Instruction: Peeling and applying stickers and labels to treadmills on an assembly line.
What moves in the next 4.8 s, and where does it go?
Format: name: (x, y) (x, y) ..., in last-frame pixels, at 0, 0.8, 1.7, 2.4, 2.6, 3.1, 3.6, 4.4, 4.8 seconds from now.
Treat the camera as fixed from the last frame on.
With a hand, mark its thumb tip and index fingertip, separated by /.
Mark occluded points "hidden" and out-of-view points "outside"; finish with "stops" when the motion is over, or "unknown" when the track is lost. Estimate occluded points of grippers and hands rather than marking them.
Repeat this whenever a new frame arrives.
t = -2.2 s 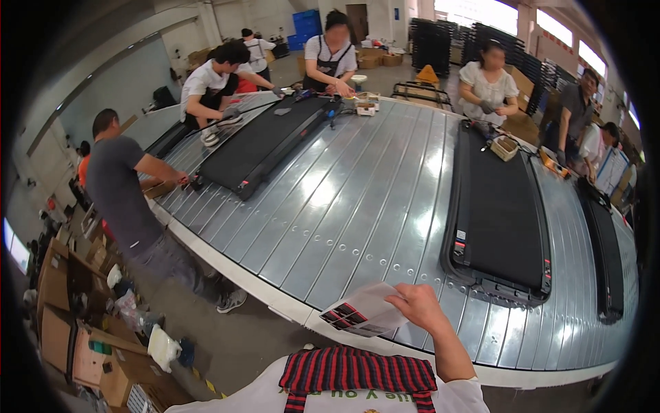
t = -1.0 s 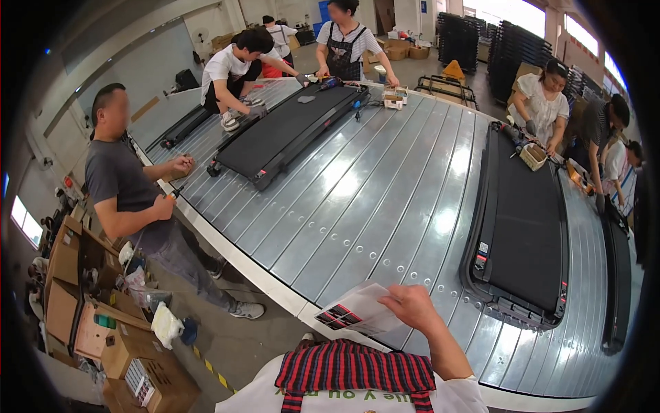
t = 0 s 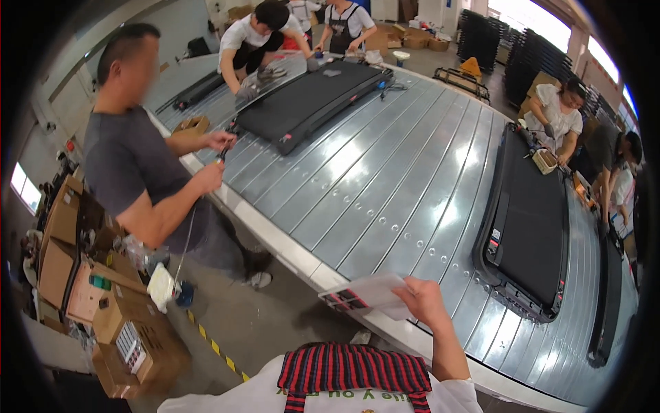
bunch of white sticker sheets: (366, 295) (354, 327) (448, 286) (444, 245) (448, 240) (441, 232) (428, 228) (417, 218) (417, 227)
left hand: (263, 324)/(263, 314) (341, 339)/(344, 331) (447, 288)/(443, 288) (449, 259)/(442, 256) (456, 254)/(448, 258) (453, 250)/(446, 258) (441, 245)/(433, 252) (418, 226)/(414, 222) (412, 249)/(408, 242)
right hand: (396, 288)/(408, 289) (386, 313)/(403, 309) (461, 300)/(462, 289) (455, 277)/(456, 271) (458, 275)/(458, 270) (453, 263)/(450, 261) (443, 256)/(440, 257) (458, 240)/(459, 237) (430, 265)/(428, 258)

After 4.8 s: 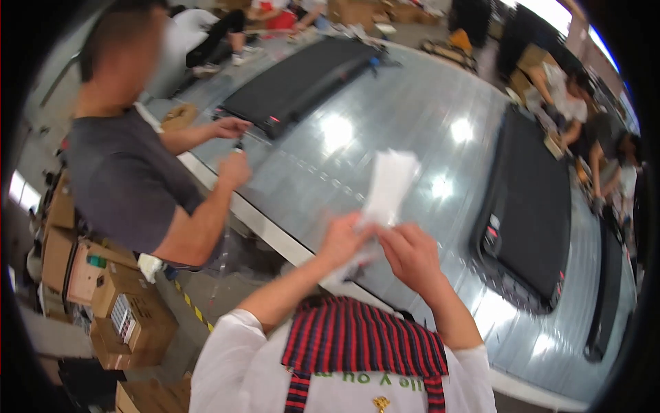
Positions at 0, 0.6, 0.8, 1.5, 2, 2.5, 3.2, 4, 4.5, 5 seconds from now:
bunch of white sticker sheets: (379, 204) (337, 247) (340, 294) (268, 361) (358, 364) (446, 338) (419, 337) (433, 356) (444, 345) (337, 262)
red and black warning sticker: (435, 236) (429, 238) (408, 230) (285, 321) hidden hidden hidden (442, 331) (495, 278) (448, 310)
left hand: (376, 227)/(374, 221) (329, 269)/(327, 261) (317, 314)/(314, 306) (254, 368)/(251, 360) (337, 368)/(334, 365) (426, 340)/(426, 336) (396, 345)/(402, 336) (403, 358)/(419, 346) (420, 347)/(432, 339) (327, 296)/(333, 278)
right hand: (388, 245)/(384, 237) (406, 267)/(418, 243) (392, 288)/(419, 235) (300, 369)/(300, 324) (382, 375)/(371, 357) (467, 338)/(469, 326) (455, 326)/(450, 320) (458, 340)/(455, 336) (499, 293)/(497, 284) (455, 311)/(454, 311)

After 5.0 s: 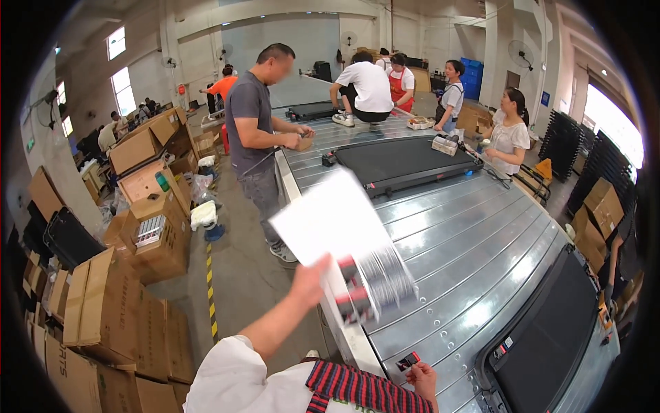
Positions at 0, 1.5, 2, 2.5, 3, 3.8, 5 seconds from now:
bunch of white sticker sheets: (342, 243) (398, 355) (359, 331) (294, 283) (314, 246) (342, 224) (353, 206)
red and black warning sticker: (408, 361) hidden hidden (377, 298) (385, 313) hidden (405, 221)
left hand: (324, 258)/(334, 255) (369, 374)/(376, 365) (332, 344)/(339, 344) (272, 289)/(278, 293) (294, 251)/(300, 257) (329, 217)/(333, 223) (355, 201)/(357, 203)
right hand: (414, 366)/(413, 366) (404, 347)/(403, 350) (389, 326)/(388, 329) (387, 300)/(386, 306) (394, 313)/(392, 318) (380, 268)/(378, 272) (408, 222)/(407, 227)

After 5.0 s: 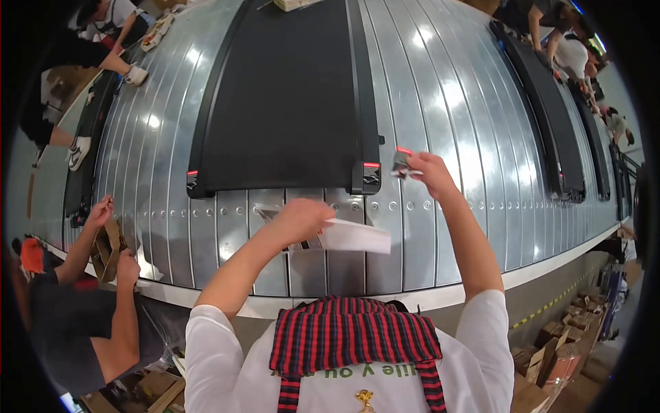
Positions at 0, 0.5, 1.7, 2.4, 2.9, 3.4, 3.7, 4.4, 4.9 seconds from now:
bunch of white sticker sheets: (335, 234) (350, 207) (349, 205) (344, 205) (291, 172) (221, 228) (201, 242) (234, 294) (291, 299)
red and black warning sticker: (402, 162) (369, 156) (369, 152) (366, 153) (372, 144) stops
QR code sticker: hidden hidden hidden hidden (323, 214) (278, 242) hidden hidden hidden
left hand: (325, 225)/(324, 222) (343, 191)/(346, 189) (350, 188)/(352, 187) (351, 184)/(351, 184) (266, 185)/(272, 172) (216, 246)/(236, 218) (201, 264)/(222, 238) (236, 333)/(252, 299) (290, 347)/(312, 314)
right hand: (411, 161)/(409, 164) (375, 151)/(377, 153) (374, 150)/(376, 153) (370, 137)/(388, 139) (342, 200)/(337, 186) (299, 231)/(305, 210) (244, 293)/(248, 269) (275, 318)/(275, 302) (338, 326)/(337, 319)

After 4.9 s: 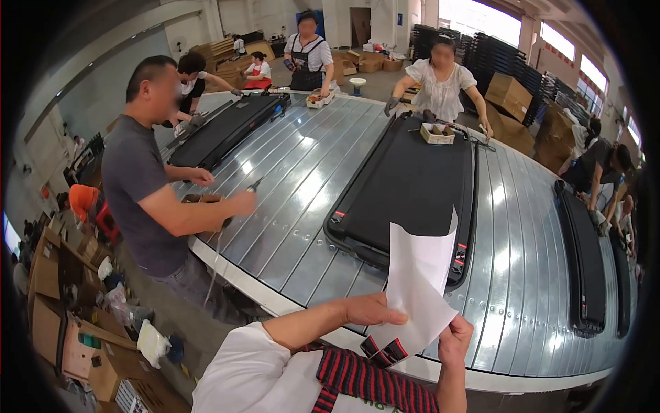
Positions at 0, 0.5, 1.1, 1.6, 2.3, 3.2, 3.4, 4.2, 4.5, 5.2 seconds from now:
bunch of white sticker sheets: (418, 289) (363, 238) (326, 219) (346, 234) (318, 242) (326, 237) (327, 238) (329, 245) (327, 248) (259, 249)
QR code sticker: hidden (409, 278) (289, 216) (296, 212) (344, 197) (344, 198) (344, 197) (345, 199) (341, 206) hidden
left hand: (404, 318)/(420, 309) (350, 253)/(356, 248) (316, 236)/(323, 231) (322, 245)/(327, 244) (314, 231)/(317, 232) (325, 226)/(327, 226) (324, 225)/(327, 225) (337, 229)/(340, 228) (330, 237)/(330, 237) (242, 251)/(244, 251)
right hand: (434, 320)/(434, 317) (436, 283)/(434, 284) (322, 228)/(323, 224) (317, 235)/(317, 232) (358, 215)/(359, 218) (357, 217)/(357, 220) (358, 217)/(358, 219) (360, 218)/(363, 220) (357, 223)/(362, 215) (351, 222)/(361, 213)

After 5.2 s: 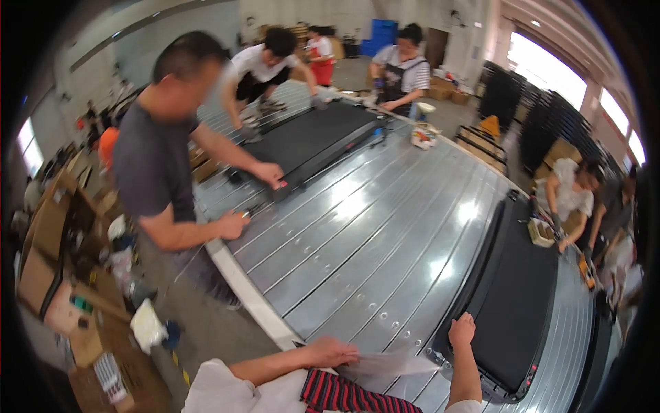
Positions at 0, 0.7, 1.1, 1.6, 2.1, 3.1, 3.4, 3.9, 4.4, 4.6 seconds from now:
bunch of white sticker sheets: (379, 364) (305, 362) (233, 332) (192, 313) (222, 284) (283, 263) (268, 265) (257, 306) (269, 312) (299, 319)
left hand: (356, 362)/(354, 357) (286, 382)/(284, 374) (214, 349)/(221, 341) (174, 318)/(185, 319) (202, 289)/(211, 286) (278, 268)/(283, 272) (263, 271)/(270, 274) (243, 316)/(252, 312) (255, 322)/(265, 324) (286, 330)/(294, 331)
right hand: (454, 323)/(467, 316) (425, 319)/(431, 306) (277, 354)/(275, 347) (223, 339)/(223, 335) (261, 308)/(263, 303) (279, 281)/(286, 279) (273, 284)/(275, 282) (256, 323)/(254, 320) (269, 336)/(274, 332) (300, 346)/(303, 341)

